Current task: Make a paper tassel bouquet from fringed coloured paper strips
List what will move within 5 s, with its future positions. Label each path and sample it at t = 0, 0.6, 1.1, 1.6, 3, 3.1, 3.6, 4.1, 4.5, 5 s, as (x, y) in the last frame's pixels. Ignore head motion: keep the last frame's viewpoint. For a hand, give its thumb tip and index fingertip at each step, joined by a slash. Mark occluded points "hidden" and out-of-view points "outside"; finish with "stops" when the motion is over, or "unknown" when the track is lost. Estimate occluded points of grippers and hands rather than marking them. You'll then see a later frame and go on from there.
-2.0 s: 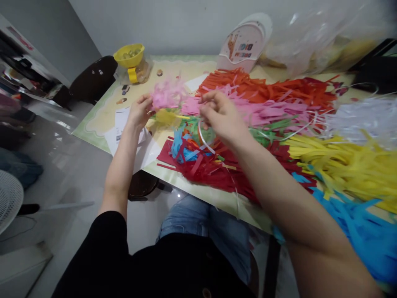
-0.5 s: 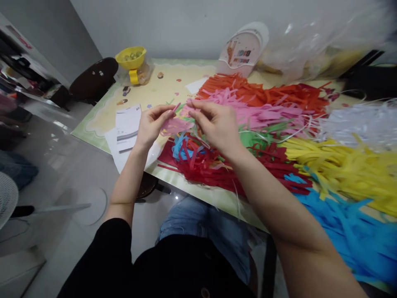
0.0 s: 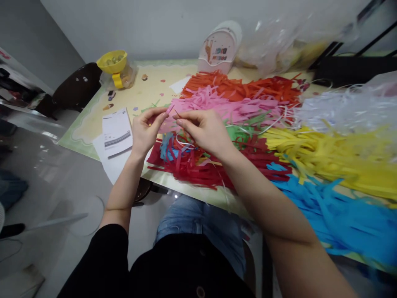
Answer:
pink paper tassel: (170, 124) (181, 112) (195, 115) (192, 115) hidden hidden hidden hidden hidden hidden
yellow paper tassel: (146, 128) (146, 128) (146, 128) (151, 107) (177, 131) (176, 131) (177, 140) (183, 134) (186, 140) (186, 140)
green paper tassel: (149, 109) (149, 109) (149, 109) (149, 109) (149, 109) (149, 109) (149, 109) (145, 103) (151, 96) (170, 113)
multicoloured tassel garland on white ribbon: (180, 151) (180, 151) (191, 141) (191, 145) (193, 156) (193, 156) (185, 155) (183, 150) (187, 155) (187, 155)
thin threading needle: (177, 114) (221, 88) (292, 46) hidden hidden hidden hidden hidden hidden hidden
left hand: (168, 114)/(169, 112) (184, 121)/(183, 123) (163, 125)/(167, 124) (155, 97)/(153, 96) (184, 114)/(182, 123) (184, 116)/(182, 125) (168, 116)/(171, 121) (151, 109)/(148, 110) (162, 96)/(162, 102) (184, 107)/(179, 106)
right hand: (176, 121)/(170, 124) (177, 118)/(178, 110) (274, 53)/(269, 66) (193, 94)/(194, 103) (181, 114)/(182, 107) (180, 116)/(180, 108) (247, 70)/(246, 84) (209, 86)/(212, 89) (168, 117)/(167, 111) (180, 97)/(184, 103)

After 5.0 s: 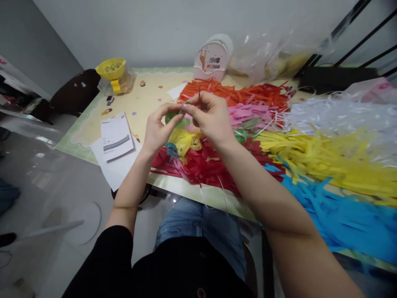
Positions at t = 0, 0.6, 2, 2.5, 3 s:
yellow paper tassel: (185, 141) (185, 141) (158, 141) (150, 138) (126, 120)
green paper tassel: (174, 118) (183, 123) hidden hidden hidden
multicoloured tassel garland on white ribbon: (188, 158) (188, 158) (180, 139) (175, 137) (148, 134)
thin threading needle: hidden (187, 108) hidden hidden (217, 197)
left hand: (183, 113)/(178, 111) (180, 109)/(179, 110) (166, 122)/(169, 120) (152, 103)/(158, 113) (138, 82)/(141, 96)
right hand: (180, 103)/(183, 108) (189, 116)/(179, 120) unknown

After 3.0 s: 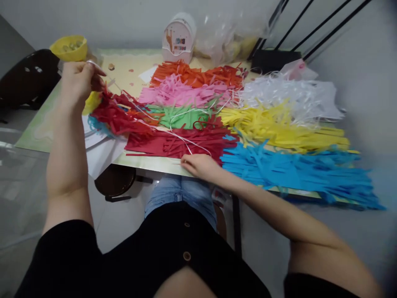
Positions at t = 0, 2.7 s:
multicoloured tassel garland on white ribbon: (118, 117) (166, 90)
thin threading needle: (184, 165) (167, 161)
left hand: (99, 63)/(105, 79) outside/(91, 17)
right hand: (179, 166)/(180, 162) outside/(280, 10)

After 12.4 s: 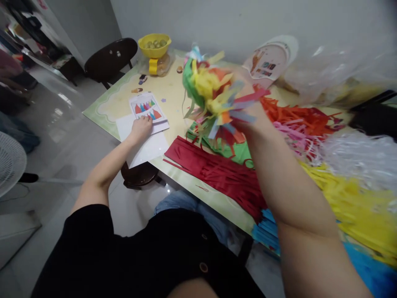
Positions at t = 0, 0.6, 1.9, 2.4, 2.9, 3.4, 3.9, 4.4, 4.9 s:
multicoloured tassel garland on white ribbon: (214, 93) (195, 131) hidden hidden hidden hidden hidden (193, 92) (240, 72)
packaging bag with tassel picture: (148, 113) (172, 107) (169, 124) (170, 127) (175, 127) (175, 129) (162, 132) (162, 106) (248, 137)
left hand: (149, 123)/(152, 120) (181, 114)/(179, 116) (157, 111)/(155, 109) (160, 116)/(154, 109) (179, 122)/(180, 113) (173, 128)/(180, 111) (166, 124)/(165, 118) (172, 98)/(164, 96) (234, 149)/(234, 130)
right hand: (209, 99)/(208, 86) (195, 122)/(189, 120) unknown

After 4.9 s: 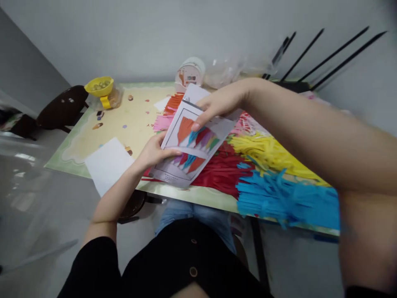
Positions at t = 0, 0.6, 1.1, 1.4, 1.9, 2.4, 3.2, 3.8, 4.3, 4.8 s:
multicoloured tassel garland on white ribbon: (165, 100) (209, 62) (218, 71) (214, 82) (229, 111) (211, 163) (209, 167) hidden hidden hidden
packaging bag with tassel picture: (192, 141) (211, 105) (217, 110) (214, 122) (223, 154) (209, 201) (207, 204) (203, 205) (205, 206) (207, 206)
left hand: (184, 154)/(182, 139) (206, 122)/(195, 115) (212, 131)/(201, 119) (210, 128)/(198, 120) (203, 133)/(191, 112) (194, 161)/(186, 162) (196, 167)/(197, 160) (203, 168)/(209, 167) (204, 174)/(203, 174) (205, 175)/(204, 172)
right hand: (187, 130)/(186, 121) (222, 129)/(226, 103) (222, 131)/(223, 121) (225, 130)/(226, 114) (259, 139)/(271, 114) (238, 170)/(240, 172) (231, 175)/(220, 166) (228, 176)/(212, 165) (220, 174)/(209, 169) (223, 175)/(214, 173)

